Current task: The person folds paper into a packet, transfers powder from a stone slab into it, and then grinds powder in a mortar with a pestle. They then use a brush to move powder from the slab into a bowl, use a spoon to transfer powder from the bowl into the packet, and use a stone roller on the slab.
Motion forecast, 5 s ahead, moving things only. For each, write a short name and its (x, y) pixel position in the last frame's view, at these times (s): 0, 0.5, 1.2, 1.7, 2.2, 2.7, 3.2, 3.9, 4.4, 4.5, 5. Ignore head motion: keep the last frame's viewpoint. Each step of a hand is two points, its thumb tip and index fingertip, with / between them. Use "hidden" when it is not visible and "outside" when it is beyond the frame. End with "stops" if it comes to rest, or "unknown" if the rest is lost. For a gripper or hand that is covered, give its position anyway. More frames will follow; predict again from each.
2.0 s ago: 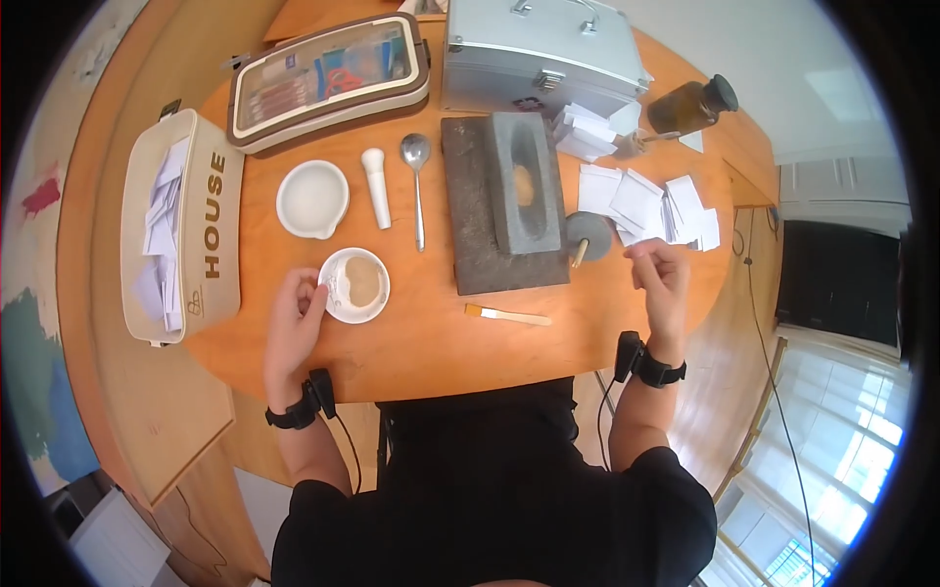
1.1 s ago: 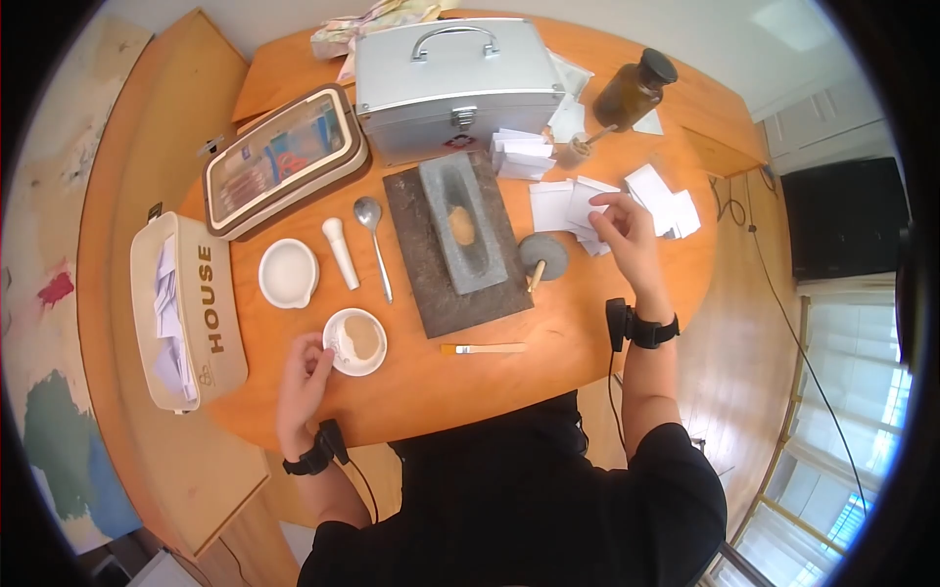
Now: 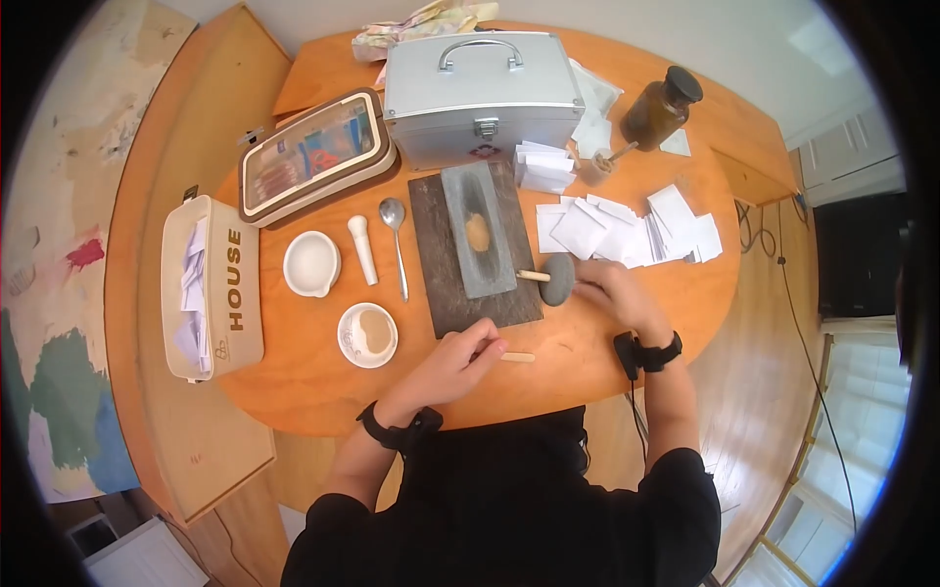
grey stone roller wheel with wooden axle: (557, 279) (532, 303) (475, 214) (474, 209) (478, 225) (480, 230) (481, 245) (473, 208) (474, 208) (475, 206) (487, 250)
left hand: (504, 347)/(492, 352) (491, 300)/(485, 314) (452, 210)/(448, 229) (449, 208)/(443, 222) (455, 215)/(443, 234) (454, 218)/(447, 235) (456, 235)/(448, 253) (446, 193)/(441, 220) (443, 192)/(440, 220) (444, 191)/(440, 220) (456, 230)/(456, 253)
right hand: (577, 287)/(573, 279) (558, 309)/(557, 299) (501, 208)/(509, 208) (496, 204)/(504, 205) (499, 216)/(507, 215) (500, 222)/(509, 220) (504, 233)/(514, 235) (492, 193)/(500, 214) (492, 188)/(498, 211) (494, 189)/(500, 214) (509, 233)/(515, 258)

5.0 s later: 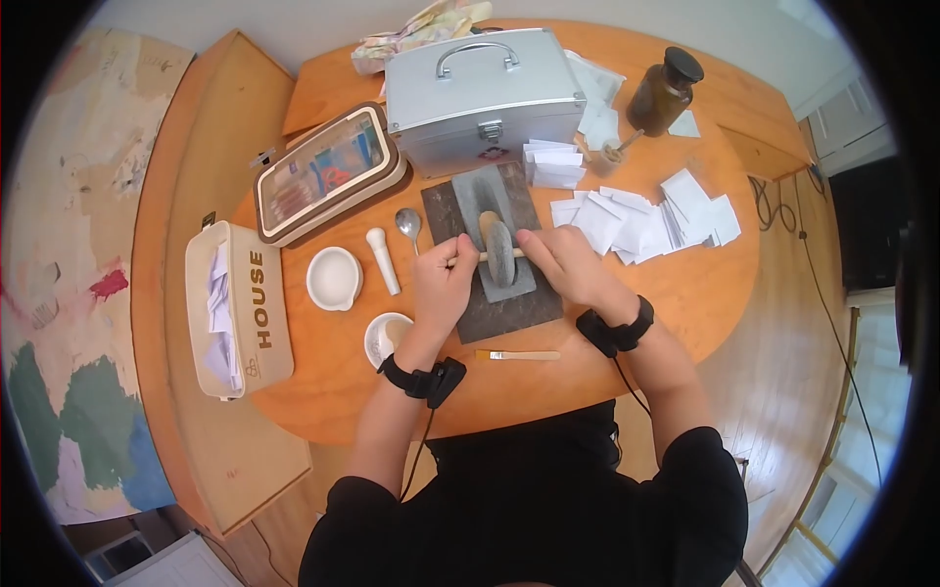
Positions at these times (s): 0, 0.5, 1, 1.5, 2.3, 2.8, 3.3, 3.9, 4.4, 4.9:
grey stone roller wheel with wooden axle: (501, 254) (495, 247) (479, 230) (479, 230) (479, 230) (484, 249) (481, 225) stops
left hand: (470, 236)/(473, 259) (466, 231)/(470, 256) (418, 235)/(426, 245) (451, 339)/(455, 343) (447, 351)/(449, 365) (459, 241)/(458, 262) (461, 217)/(452, 239) stops
right hand: (522, 235)/(531, 258) (515, 228)/(526, 249) (538, 206)/(551, 231) (563, 284)/(577, 304) (569, 303)/(576, 316) (514, 233)/(529, 243) (507, 224)/(525, 230) (501, 222)/(516, 229) stops

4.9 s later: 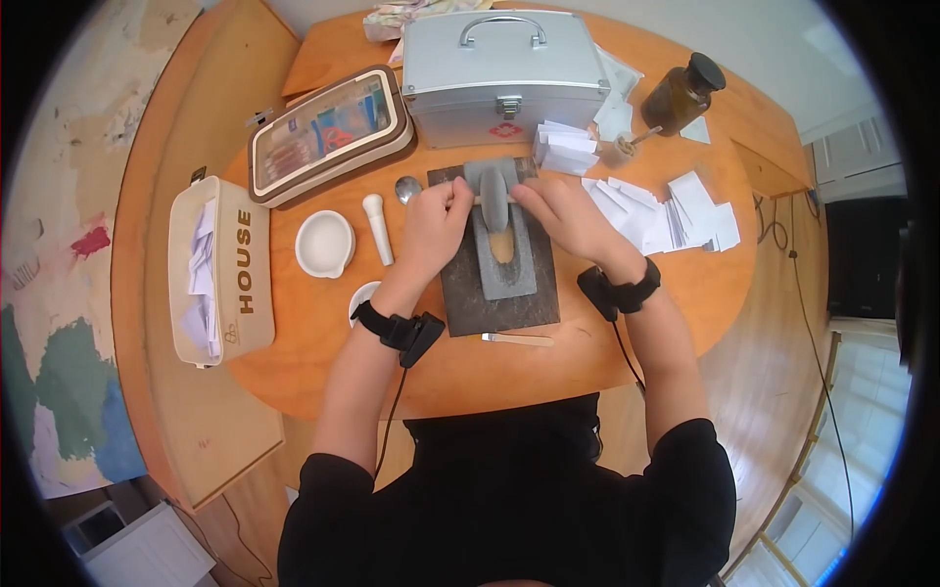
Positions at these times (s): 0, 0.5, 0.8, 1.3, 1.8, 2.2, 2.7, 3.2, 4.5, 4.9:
grey stone roller wheel with wooden axle: (493, 200) (497, 199) (509, 251) (507, 254) (505, 257) (499, 234) (496, 232) (498, 235) (500, 232) (506, 253)
left hand: (466, 185)/(461, 212) (467, 184)/(459, 214) (477, 227)/(467, 255) (476, 231)/(467, 259) (476, 234)/(468, 258) (471, 216)/(465, 243) (465, 212)/(460, 237) (465, 212)/(461, 237) (465, 212)/(459, 241) (469, 228)/(459, 256)
right hand: (517, 199)/(525, 210) (518, 194)/(527, 205) (531, 241)/(543, 250) (532, 244)/(542, 251) (529, 245)/(532, 249) (527, 224)/(531, 234) (520, 216)/(529, 227) (519, 223)/(531, 236) (518, 217)/(532, 229) (525, 239)/(541, 249)

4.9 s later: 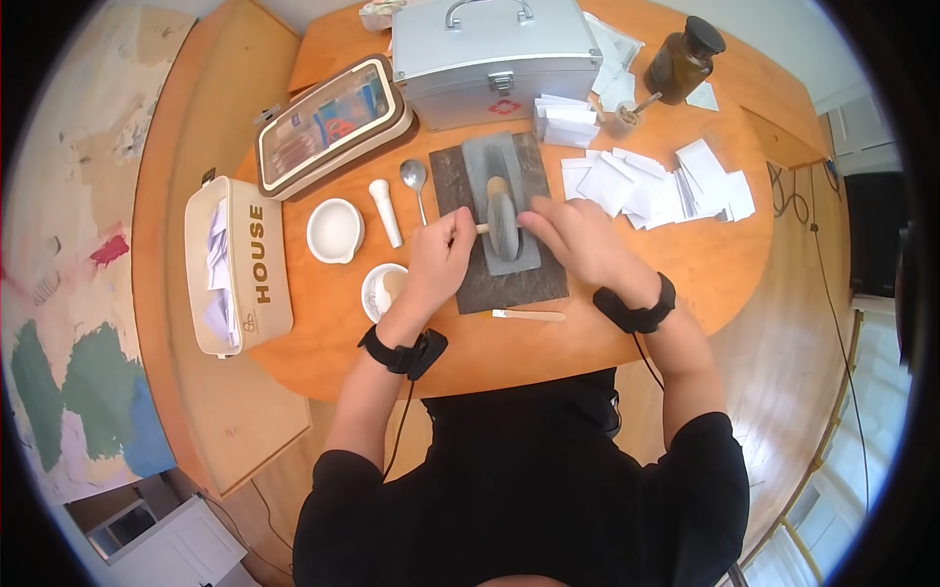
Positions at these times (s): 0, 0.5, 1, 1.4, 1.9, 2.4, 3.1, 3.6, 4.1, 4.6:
grey stone roller wheel with wooden axle: (502, 227) (504, 229) (503, 225) (495, 186) (497, 190) (497, 188) (507, 226) (506, 231) (506, 228) (497, 197)
left hand: (468, 205)/(462, 234) (473, 209)/(468, 232) (479, 218)/(467, 234) (475, 196)/(463, 210) (478, 198)/(464, 215) (477, 195)/(461, 211) (483, 226)/(468, 239) (483, 236)/(467, 249) (481, 231)/(463, 242) (475, 207)/(463, 220)
right hand: (524, 213)/(542, 223) (523, 221)/(546, 227) (523, 216)/(546, 225) (515, 181)/(530, 186) (520, 183)/(534, 190) (517, 182)/(531, 189) (528, 215)/(546, 221) (526, 222)/(546, 226) (531, 225)/(555, 231) (520, 194)/(546, 202)

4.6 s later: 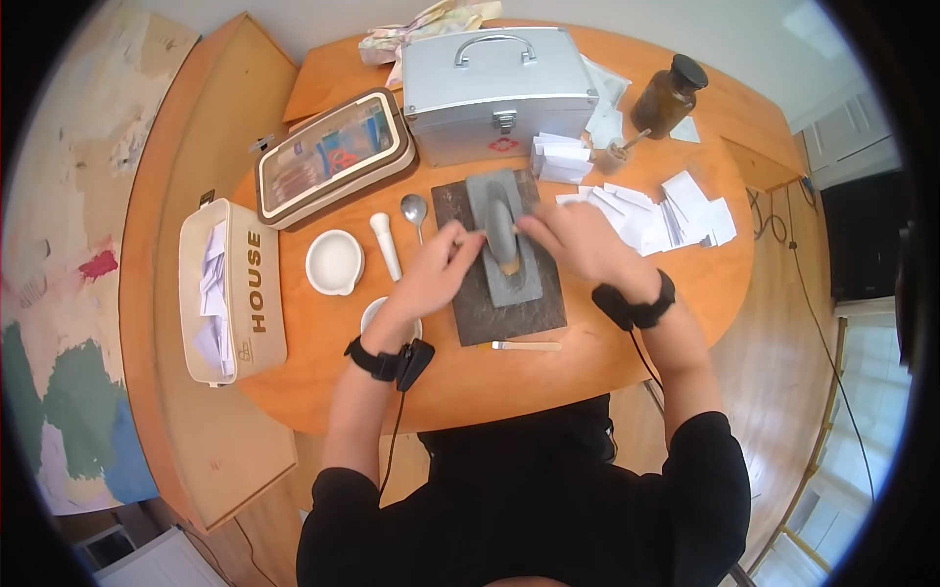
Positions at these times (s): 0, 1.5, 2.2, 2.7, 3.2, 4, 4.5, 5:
grey stone roller wheel with wooden axle: (501, 230) (502, 215) (516, 255) (511, 256) (508, 253) (497, 206) (495, 211) (499, 217)
left hand: (480, 240)/(467, 253) (478, 227)/(467, 248) (484, 256)/(466, 270) (486, 259)/(468, 268) (485, 255)/(471, 264) (475, 216)/(465, 233) (479, 224)/(472, 240) (482, 228)/(470, 246)
right hand: (525, 227)/(547, 235) (531, 220)/(539, 221) (538, 254)/(553, 255) (538, 252)/(555, 251) (536, 246)/(552, 248) (523, 210)/(537, 222) stops

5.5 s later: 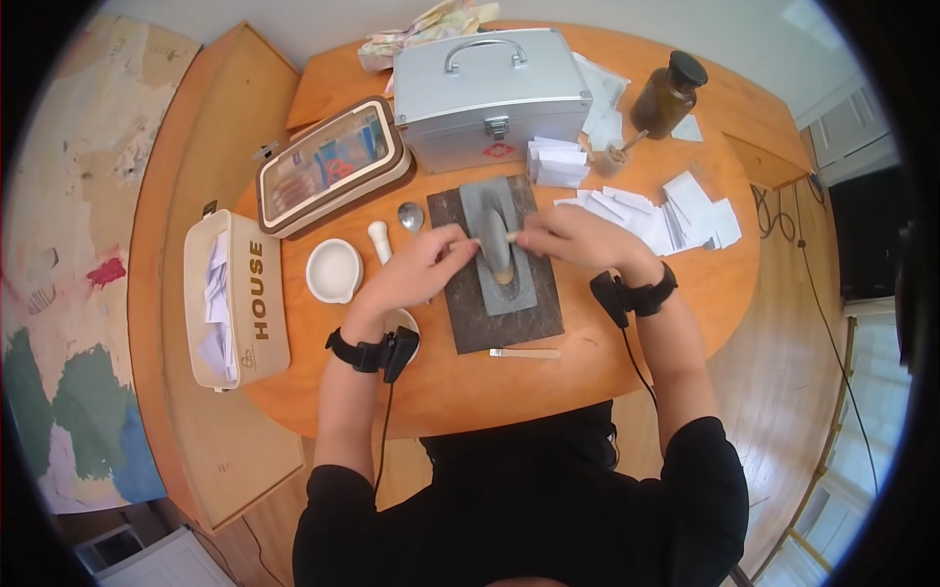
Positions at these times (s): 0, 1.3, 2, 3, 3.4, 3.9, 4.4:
grey stone roller wheel with wooden axle: (495, 242) (464, 247) (452, 238) (472, 248) (487, 265) (487, 262) (464, 237)
small brush with wooden handle: (519, 352) (519, 352) (522, 353) (578, 241) (531, 197) (513, 184) (539, 200)
left hand: (475, 248)/(465, 261) (432, 251)/(457, 257) (426, 244)/(447, 262) (448, 250)/(452, 278) (464, 265)/(463, 289) (466, 262)/(462, 286) (437, 245)/(463, 246)
right hand: (520, 235)/(542, 248) (630, 145)/(640, 131) (547, 365)/(557, 358) (620, 225)/(619, 225) (567, 141)/(557, 151) (535, 139)/(531, 150) (562, 178)/(561, 181)

